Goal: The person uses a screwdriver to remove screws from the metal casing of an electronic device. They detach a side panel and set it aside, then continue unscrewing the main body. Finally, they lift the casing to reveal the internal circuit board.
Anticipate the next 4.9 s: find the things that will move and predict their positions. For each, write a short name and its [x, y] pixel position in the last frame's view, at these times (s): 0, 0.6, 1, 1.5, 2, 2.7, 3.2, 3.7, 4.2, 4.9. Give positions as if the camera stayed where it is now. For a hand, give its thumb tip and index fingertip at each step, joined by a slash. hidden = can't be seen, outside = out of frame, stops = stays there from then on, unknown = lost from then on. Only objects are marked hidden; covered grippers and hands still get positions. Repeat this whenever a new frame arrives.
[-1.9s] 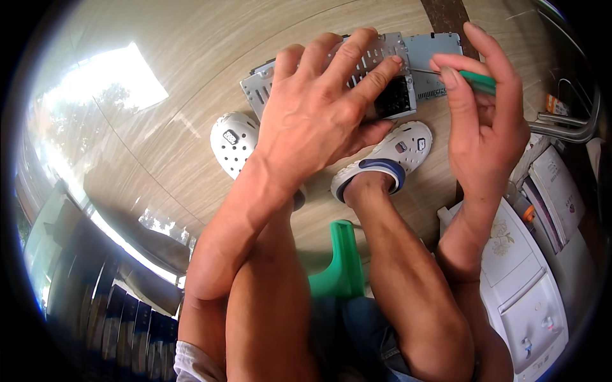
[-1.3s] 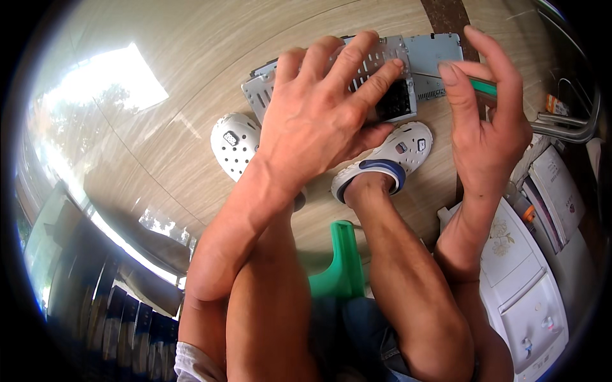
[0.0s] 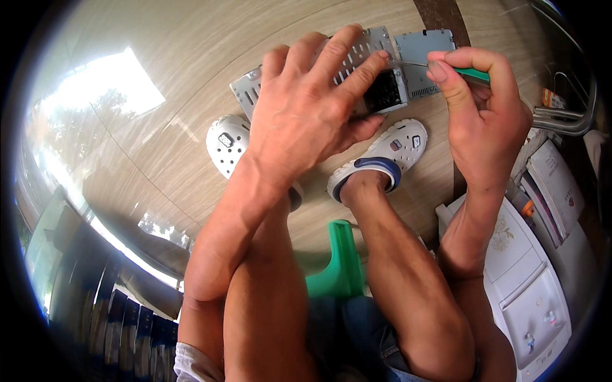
green-handled screwdriver: [453, 71] [452, 66] [453, 71] [457, 64] [452, 47] [452, 51] [443, 58] [416, 42] [396, 36] [439, 40]
right hand: [439, 66]/[450, 58] [444, 72]/[450, 42] [435, 64]/[446, 58] [439, 57]/[450, 46] [445, 43]/[455, 20] [432, 34]/[444, 16] [412, 43]/[409, 29] [398, 40]/[397, 24] [407, 48]/[408, 38] [413, 41]/[416, 30]

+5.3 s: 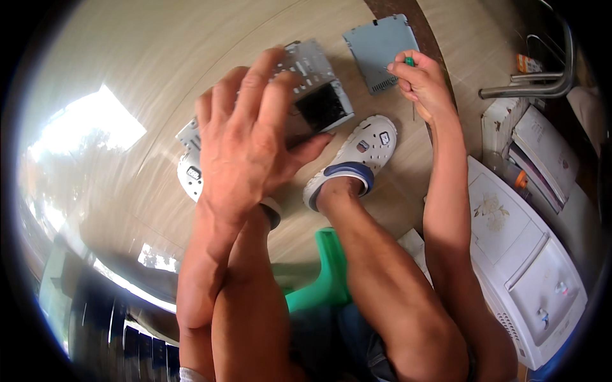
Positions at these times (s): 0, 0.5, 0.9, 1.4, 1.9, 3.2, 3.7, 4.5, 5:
green-handled screwdriver: [410, 71] [404, 58] [399, 69] [391, 72] [403, 73] [374, 42] [374, 50] [371, 61] [372, 53]
left hand: [311, 135]/[288, 79] [303, 132]/[276, 69] [304, 132]/[276, 70] [308, 134]/[282, 72] [306, 132]/[279, 71] [310, 137]/[292, 78] stops
right hand: [388, 65]/[394, 61] [387, 61]/[391, 57] [389, 65]/[389, 61] [384, 70]/[385, 63] [393, 71]/[394, 64] [332, 39]/[326, 31] [333, 46]/[329, 35] [335, 55]/[326, 41] [329, 51]/[326, 39]

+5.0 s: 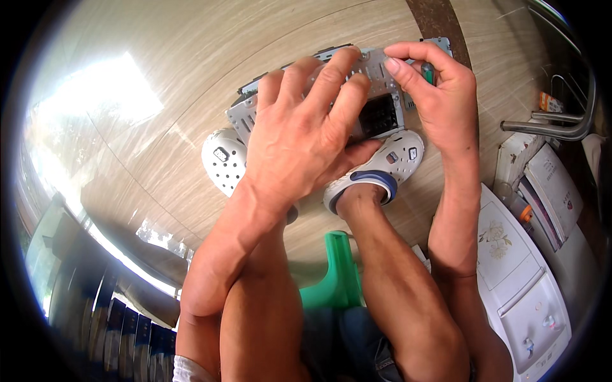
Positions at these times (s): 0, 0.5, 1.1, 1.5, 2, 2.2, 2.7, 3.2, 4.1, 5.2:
green-handled screwdriver: [428, 74] [425, 72] [424, 74] [449, 67] [476, 60] [464, 67] [455, 69] [453, 69] [450, 69] [445, 61]
left hand: [359, 141]/[360, 84] [361, 144]/[361, 86] [361, 139]/[377, 72] [361, 140]/[379, 68] [362, 141]/[383, 67] [359, 141]/[383, 67] [359, 141]/[383, 67] [361, 142]/[385, 67] [360, 141]/[387, 66] [358, 139]/[382, 66]
right hand: [392, 64]/[390, 52] [392, 69]/[389, 56] [394, 71]/[389, 54] [435, 54]/[428, 28] [517, 88]/[499, 35] [496, 74]/[486, 36] [482, 75]/[477, 38] [481, 77]/[476, 35] [461, 73]/[469, 32] [441, 67]/[458, 7]

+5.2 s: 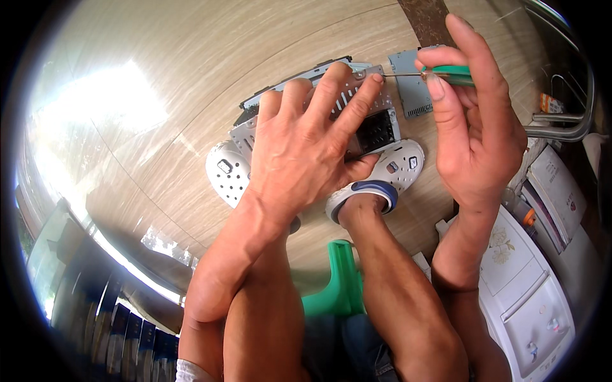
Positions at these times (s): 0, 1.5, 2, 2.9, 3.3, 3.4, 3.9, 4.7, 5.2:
right hand: [434, 80]/[447, 19] [425, 70]/[438, 19] [434, 77]/[439, 29] [430, 74]/[437, 29] [427, 76]/[428, 33] [424, 73]/[428, 30] [419, 69]/[431, 50] [431, 69]/[450, 30] [425, 64]/[438, 59]

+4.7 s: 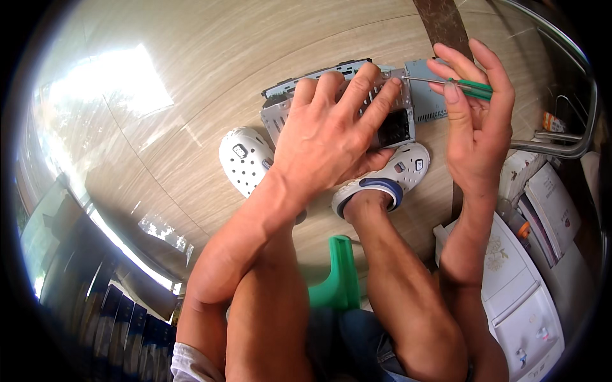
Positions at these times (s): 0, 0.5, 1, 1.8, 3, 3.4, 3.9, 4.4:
silver metal car stereo casing: [338, 108] [338, 109] [338, 107] [330, 95] [335, 97] [313, 96] [314, 98] [337, 105]
green-handled screwdriver: [453, 85] [455, 83] [457, 79] [462, 132] [460, 129] [460, 126] hidden hidden
left hand: [374, 150]/[394, 84] [372, 148]/[391, 84] [380, 146]/[394, 80] [271, 70]/[284, 70] [243, 73]/[274, 64] [227, 76]/[262, 65] [224, 82]/[259, 69] [256, 76]/[288, 72]
right hand: [449, 78]/[469, 46] [444, 73]/[456, 70] [446, 71]/[461, 59] [461, 121]/[467, 100] [446, 110]/[447, 109] [454, 116]/[454, 115] [424, 92]/[428, 87] [431, 89]/[433, 91]

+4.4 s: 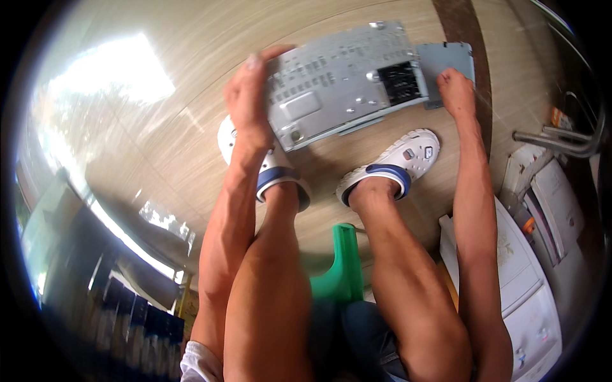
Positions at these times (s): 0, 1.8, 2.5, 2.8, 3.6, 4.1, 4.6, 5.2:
green-handled screwdriver: hidden [352, 146] [352, 142] [347, 141] hidden hidden hidden [412, 150]
left hand: [254, 55]/[289, 52] [291, 55]/[313, 59] [291, 54]/[312, 57] [291, 55]/[312, 58] [289, 57]/[310, 59] [286, 60]/[305, 68] stops
right hand: [440, 74]/[442, 77] [318, 133]/[317, 126] [325, 131]/[323, 124] [318, 130]/[320, 123] [324, 135]/[315, 126] [328, 137]/[314, 124] [323, 135]/[314, 128] [407, 141]/[414, 59]

